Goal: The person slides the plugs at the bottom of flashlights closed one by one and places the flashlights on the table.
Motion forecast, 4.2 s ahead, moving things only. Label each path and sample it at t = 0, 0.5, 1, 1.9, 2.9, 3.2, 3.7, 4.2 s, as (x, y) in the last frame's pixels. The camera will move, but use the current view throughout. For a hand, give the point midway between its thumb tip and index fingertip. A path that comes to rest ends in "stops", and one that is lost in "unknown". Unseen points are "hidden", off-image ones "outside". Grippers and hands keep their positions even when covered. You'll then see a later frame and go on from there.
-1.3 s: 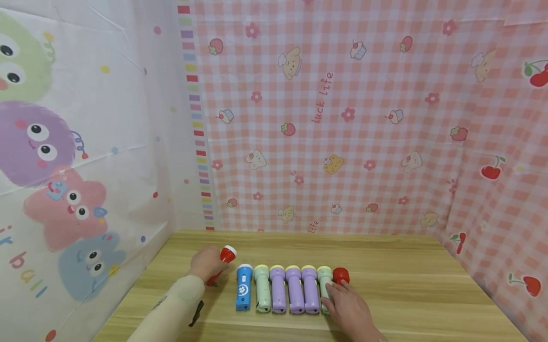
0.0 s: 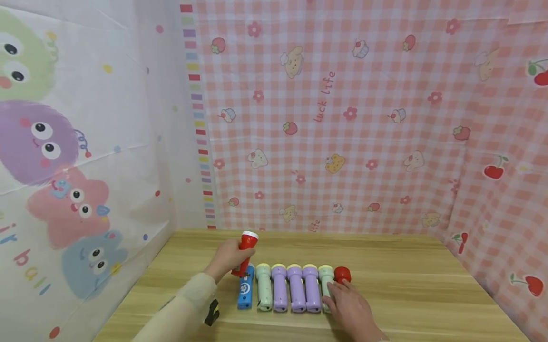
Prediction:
red flashlight with white rim: (244, 254) (252, 255) (257, 255) (265, 255) (275, 257) (278, 257) (282, 259) (287, 262)
left hand: (250, 248) (259, 249) (260, 247) (265, 246) (275, 248) (278, 249) (283, 251) (288, 254)
right hand: (322, 287) (321, 287) (321, 287) (322, 285) (318, 280) (312, 277) (299, 277) (292, 274)

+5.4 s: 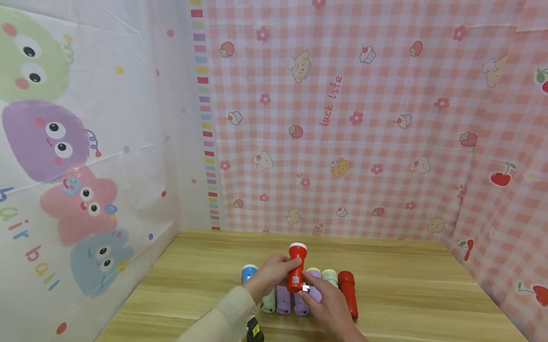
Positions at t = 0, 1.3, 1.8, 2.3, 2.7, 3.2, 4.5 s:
red flashlight with white rim: (296, 267) (300, 269) (299, 268) (294, 265) (288, 264) (280, 262) (226, 284)
right hand: (298, 278) (299, 279) (299, 278) (304, 279) (317, 281) (319, 291) (319, 294)

